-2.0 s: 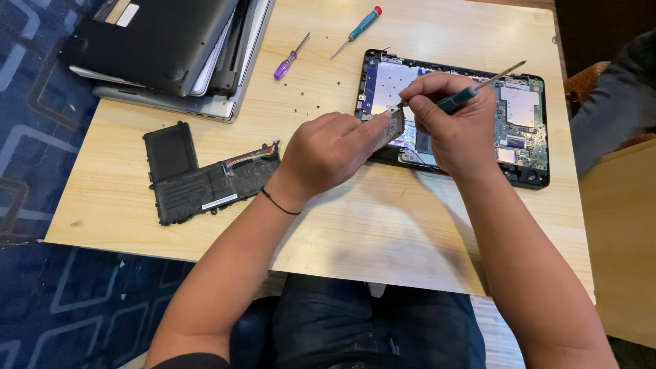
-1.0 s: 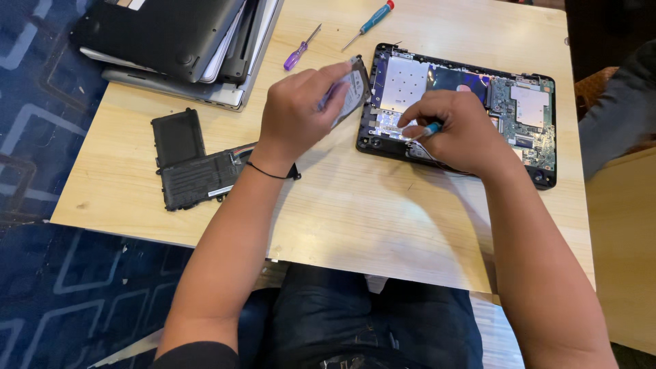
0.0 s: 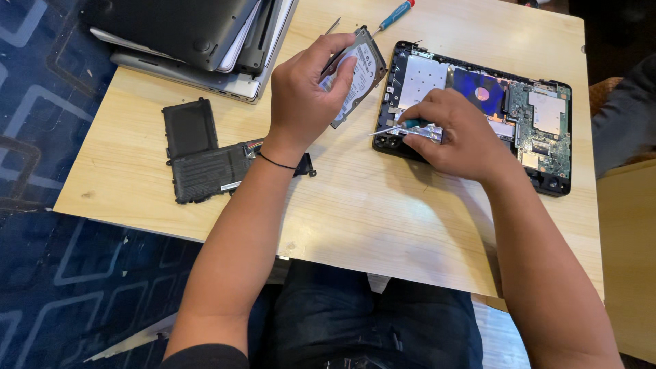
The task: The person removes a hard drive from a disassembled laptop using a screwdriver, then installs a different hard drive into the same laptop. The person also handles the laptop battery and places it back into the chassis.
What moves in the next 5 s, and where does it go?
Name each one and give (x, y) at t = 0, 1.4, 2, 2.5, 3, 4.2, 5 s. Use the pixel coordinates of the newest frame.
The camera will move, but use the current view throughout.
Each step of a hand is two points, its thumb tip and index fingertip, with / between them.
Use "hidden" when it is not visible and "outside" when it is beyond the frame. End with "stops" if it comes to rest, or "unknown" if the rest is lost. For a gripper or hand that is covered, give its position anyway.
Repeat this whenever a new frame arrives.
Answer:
2.5-inch hard drive with white label: (352, 78) (357, 81) (359, 82) (383, 110) (400, 147) (396, 152) (391, 123)
long teal screwdriver with red cap: (412, 124) (408, 136) (401, 143) (478, 101) (463, 122) (456, 142) (475, 133)
left hand: (351, 58)/(352, 42) (355, 62)/(358, 47) (356, 65)/(361, 49) (385, 99)/(396, 85) (407, 138)/(413, 139) (408, 142)/(418, 140) (401, 105)/(384, 78)
right hand: (406, 139)/(401, 122) (399, 142)/(395, 142) (397, 148)/(396, 147) (445, 98)/(449, 98) (430, 125)/(435, 128) (436, 128)/(434, 137) (429, 114)/(451, 125)

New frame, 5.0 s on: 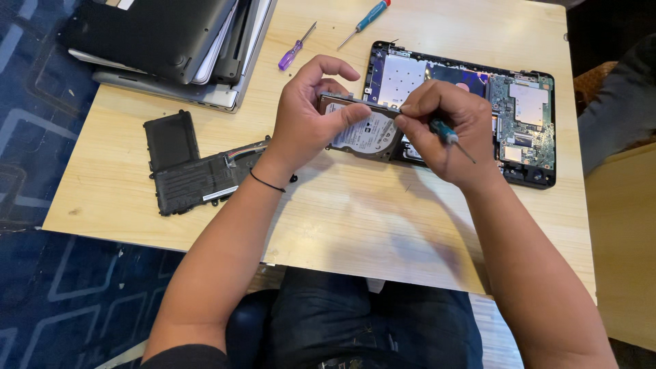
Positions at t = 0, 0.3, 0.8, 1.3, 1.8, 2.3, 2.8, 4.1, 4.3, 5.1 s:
2.5-inch hard drive with white label: (362, 126) (366, 124) (357, 129) (353, 121) (358, 96) (339, 91) (326, 88) (301, 71) stops
long teal screwdriver with red cap: (445, 132) (451, 127) (448, 148) (440, 139) (455, 128) (448, 168) (422, 162) (436, 97) (419, 96) (417, 99)
left hand: (370, 108)/(352, 82) (364, 98)/(356, 75) (356, 100)/(355, 100) (356, 92)/(344, 57) (338, 86)/(336, 62) (314, 93)/(358, 54) (321, 79)/(342, 57) (296, 61)/(317, 48) (303, 62)/(323, 49) (303, 64)/(325, 50)
right hand: (399, 115)/(421, 125) (402, 109)/(417, 114) (395, 121)/(394, 112) (392, 118)/(398, 111) (407, 96)/(413, 96) (396, 128)/(409, 130) (376, 133)/(380, 124) (447, 107)/(420, 71) (444, 108)/(428, 83) (451, 103)/(426, 94)

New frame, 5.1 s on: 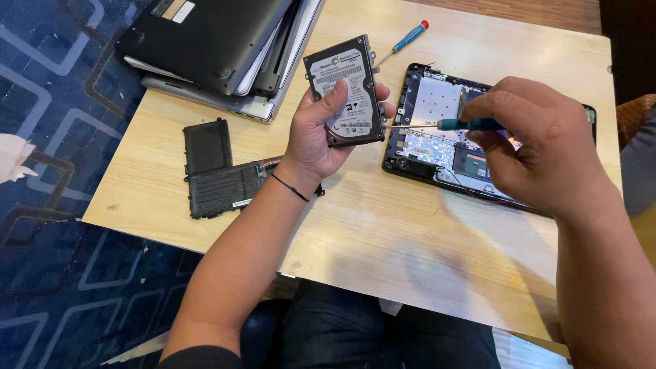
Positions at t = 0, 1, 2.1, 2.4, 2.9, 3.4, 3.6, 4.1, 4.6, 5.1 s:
2.5-inch hard drive with white label: (344, 92) (350, 101) (345, 94) (350, 98) (362, 108) (365, 111) (368, 114) (365, 111) stops
long teal screwdriver with red cap: (455, 124) (466, 126) (468, 119) (473, 118) (472, 123) (472, 127) (471, 130) (470, 131) stops
left hand: (344, 83)/(366, 70) (356, 98)/(372, 80) (350, 87)/(371, 73) (354, 92)/(375, 77) (367, 102)/(385, 88) (369, 104)/(389, 93) (372, 105)/(391, 96) (370, 103)/(389, 93) (368, 101)/(387, 89) (368, 101)/(385, 89)
right hand: (490, 131)/(465, 120) (486, 114)/(477, 118) (494, 110)/(498, 104) (488, 121)/(503, 98) (486, 119)/(500, 108) (488, 121)/(487, 113) (493, 125)/(488, 119) (492, 122)/(484, 118) (491, 126)/(502, 116) (487, 135)/(496, 117)

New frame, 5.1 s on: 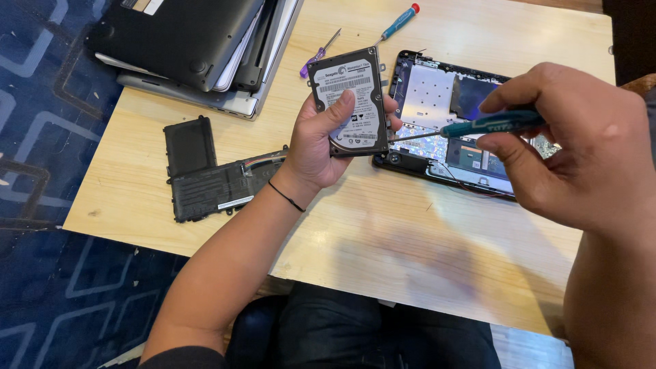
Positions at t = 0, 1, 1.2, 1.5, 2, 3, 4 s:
long teal screwdriver with red cap: (463, 128) (467, 118) (473, 125) (468, 115) (470, 128) (473, 128) (474, 121)
left hand: (353, 94)/(372, 80) (345, 90)/(366, 77) (345, 90)/(366, 76) (350, 93)/(373, 78) (353, 96)/(375, 81) (361, 103)/(380, 92) (360, 103)/(381, 90)
right hand: (481, 128)/(491, 108) (499, 119)/(519, 99) (508, 119)/(513, 124) (488, 107)/(499, 97) (497, 104)/(500, 120) (491, 130)/(504, 106) (497, 118)/(511, 90)

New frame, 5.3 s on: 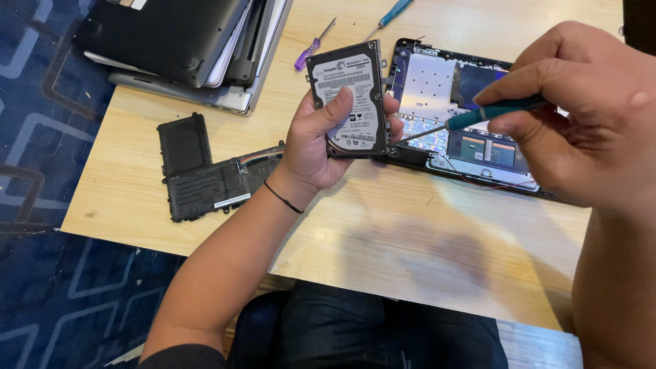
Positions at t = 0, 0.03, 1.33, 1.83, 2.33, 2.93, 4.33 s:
2.5-inch hard drive with white label: (347, 99) (347, 99) (349, 96) (351, 94) (350, 96) (347, 98) (335, 85)
long teal screwdriver with red cap: (469, 118) (469, 120) (466, 132) (470, 128) (475, 133) (475, 117) (471, 93)
left hand: (349, 93)/(372, 78) (350, 93)/(372, 78) (358, 97)/(376, 73) (358, 92)/(376, 67) (356, 96)/(376, 67) (354, 98)/(373, 72) (337, 81)/(356, 54)
right hand: (483, 112)/(483, 93) (483, 113)/(483, 95) (484, 136)/(479, 120) (495, 108)/(485, 127) (484, 139)/(491, 115) (496, 108)/(517, 96) (504, 86)/(494, 81)

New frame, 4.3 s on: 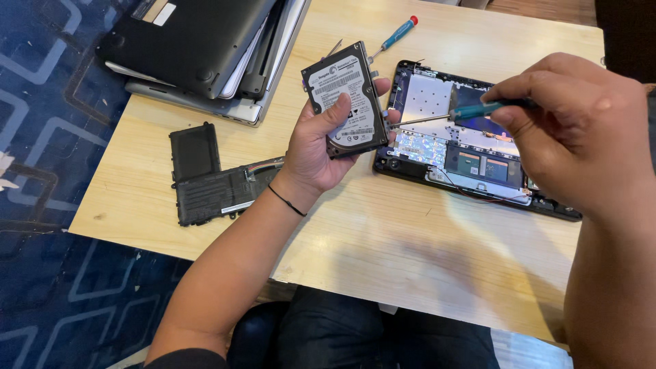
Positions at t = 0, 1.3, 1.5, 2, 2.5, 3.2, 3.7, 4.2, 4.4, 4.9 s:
2.5-inch hard drive with white label: (344, 100) (332, 90) (325, 85) (334, 91) (341, 95) (359, 108) (387, 108) (408, 130) stops
long teal screwdriver with red cap: (469, 112) (468, 115) (453, 167) (456, 218) stops
tiny dark screw: hidden hidden hidden (397, 242) (397, 242) hidden hidden (449, 165) (449, 161) hidden
left hand: (347, 97)/(365, 74) (334, 84)/(349, 64) (329, 78)/(336, 56) (342, 86)/(347, 63) (349, 89)/(361, 68) (374, 98)/(374, 82) (393, 100)/(398, 90) (422, 124)/(423, 110) (424, 126)/(425, 110) (421, 123)/(417, 108)
right hand: (499, 106)/(490, 101) (491, 110)/(481, 105) (472, 165)/(464, 159) (461, 228)/(463, 213) (408, 235)/(401, 233) (389, 237)/(395, 236) (467, 141)/(469, 145) (455, 162)/(458, 162) (456, 160)/(458, 159) (451, 156)/(450, 157)

